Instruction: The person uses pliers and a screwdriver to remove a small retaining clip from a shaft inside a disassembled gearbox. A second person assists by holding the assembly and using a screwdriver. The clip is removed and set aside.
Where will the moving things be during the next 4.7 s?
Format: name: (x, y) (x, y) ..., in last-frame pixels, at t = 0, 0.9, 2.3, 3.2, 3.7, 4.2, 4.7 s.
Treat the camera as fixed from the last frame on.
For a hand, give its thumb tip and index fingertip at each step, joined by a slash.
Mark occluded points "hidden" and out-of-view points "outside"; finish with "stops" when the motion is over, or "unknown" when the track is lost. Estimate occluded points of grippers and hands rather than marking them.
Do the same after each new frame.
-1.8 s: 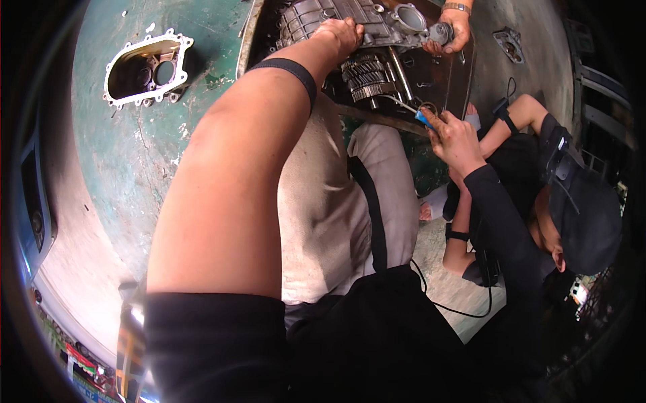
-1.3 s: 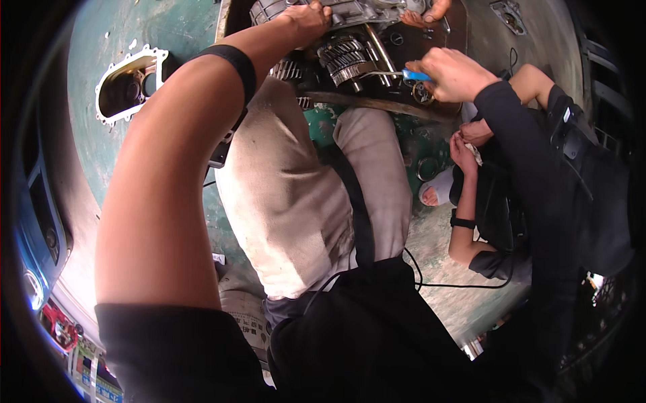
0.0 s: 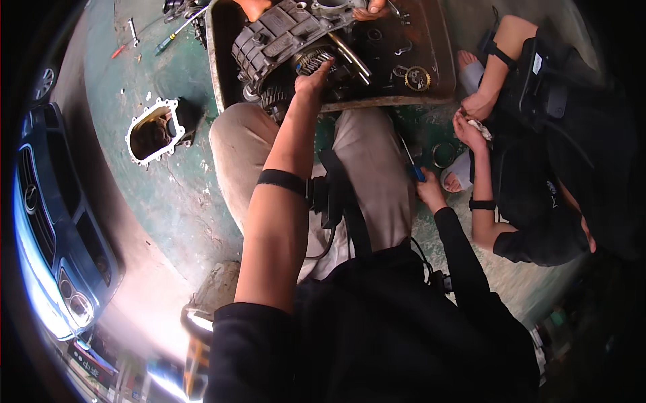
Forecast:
blue-handled screwdriver-style pry tool: (416, 169) hidden (376, 115) (381, 128) (412, 135) (386, 120) (379, 109)
left hand: (333, 60)/(323, 75) (322, 88)/(314, 99) (330, 80)/(310, 90) (340, 82)/(316, 88) (338, 79)/(324, 89) (333, 82)/(305, 89) (338, 81)/(317, 93)
right hand: (416, 183)/(418, 169) (412, 202)/(413, 194) (376, 124)/(375, 114) (380, 135)/(381, 128) (410, 139)/(411, 131) (386, 124)/(390, 108) (380, 111)/(375, 117)

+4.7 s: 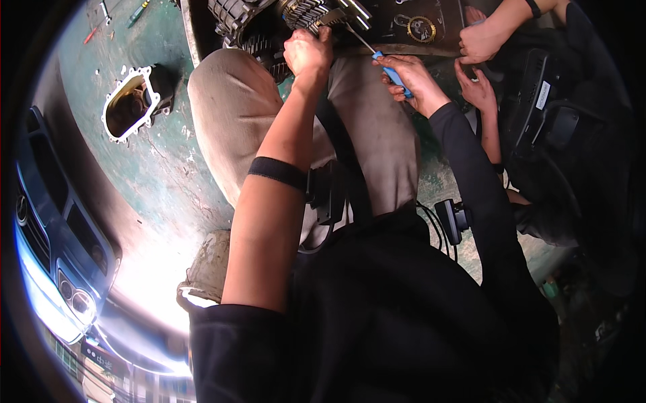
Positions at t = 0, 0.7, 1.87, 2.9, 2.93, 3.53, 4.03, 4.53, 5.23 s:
blue-handled screwdriver-style pry tool: (378, 56) (376, 56) (363, 44) (355, 31) (356, 33) (375, 51) (377, 44) (376, 25) (381, 31)
left hand: (331, 27)/(306, 41) (314, 39)/(308, 43) outside outside outside (365, 33)/(376, 45) (362, 28)/(368, 34) (359, 17)/(375, 27) (346, 14)/(350, 7)
right hand: (380, 59)/(374, 66) (380, 59)/(372, 67) (383, 61)/(369, 34) (360, 35)/(361, 16) (362, 38)/(360, 19) (378, 63)/(372, 44) (369, 54)/(364, 35) (368, 31)/(373, 18) (339, 4)/outside

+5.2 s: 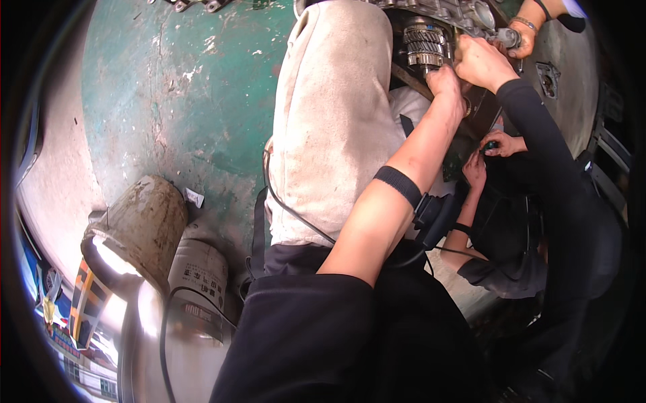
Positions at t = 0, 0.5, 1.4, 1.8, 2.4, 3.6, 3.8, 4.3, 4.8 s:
blue-handled screwdriver-style pry tool: (466, 93) (465, 97) (471, 81) (471, 85) (461, 64) (474, 94) (478, 89) (473, 77) (458, 188)
left hand: (445, 64)/(450, 62) (457, 88)/(464, 91) (460, 71)/(465, 71) (449, 67)/(455, 69) (444, 59)/(454, 64) (460, 84)/(464, 83) (460, 76)/(465, 79) (451, 71)/(456, 77) (448, 74)/(444, 67)
right hand: (465, 61)/(469, 57) (468, 106)/(468, 97) (475, 79)/(482, 80) (489, 94)/(494, 85) (491, 44)/(489, 38) (488, 96)/(485, 99) (490, 85)/(493, 91) (484, 65)/(491, 71) (466, 192)/(457, 199)

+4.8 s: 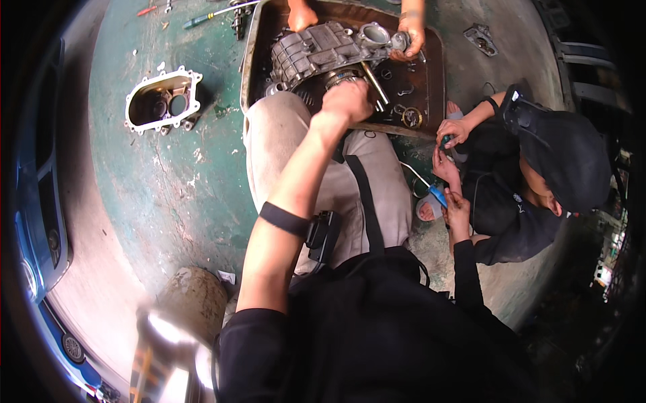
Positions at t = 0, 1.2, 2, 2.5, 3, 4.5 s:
blue-handled screwdriver-style pry tool: (432, 189) (399, 238) (391, 246) stops
left hand: (370, 106)/(367, 101) (381, 180)/(376, 171) (385, 144)/(385, 136) (311, 175)/(310, 164) (342, 117)/(344, 101) (350, 120)/(343, 112)
right hand: (445, 189)/(441, 199) (415, 241)/(414, 243) (391, 166)/(390, 158) (348, 115)/(363, 105) (350, 119)/(368, 104) (363, 107)/(369, 101)

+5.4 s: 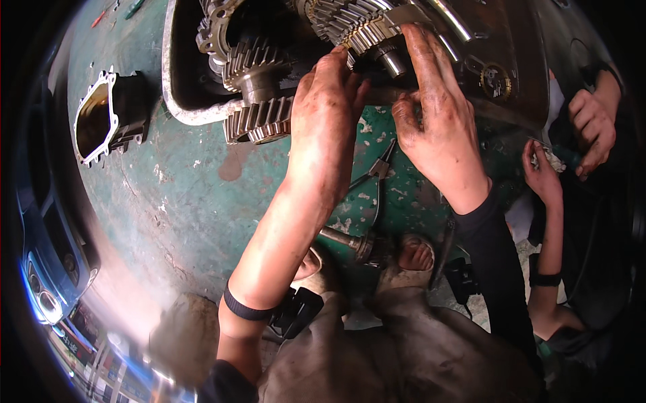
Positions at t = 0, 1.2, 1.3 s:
left hand: (335, 57)/(343, 50) (343, 45)/(321, 47) (340, 44)/(313, 49)
right hand: (406, 99)/(409, 28) (431, 226)/(429, 209) (430, 236)/(429, 221)

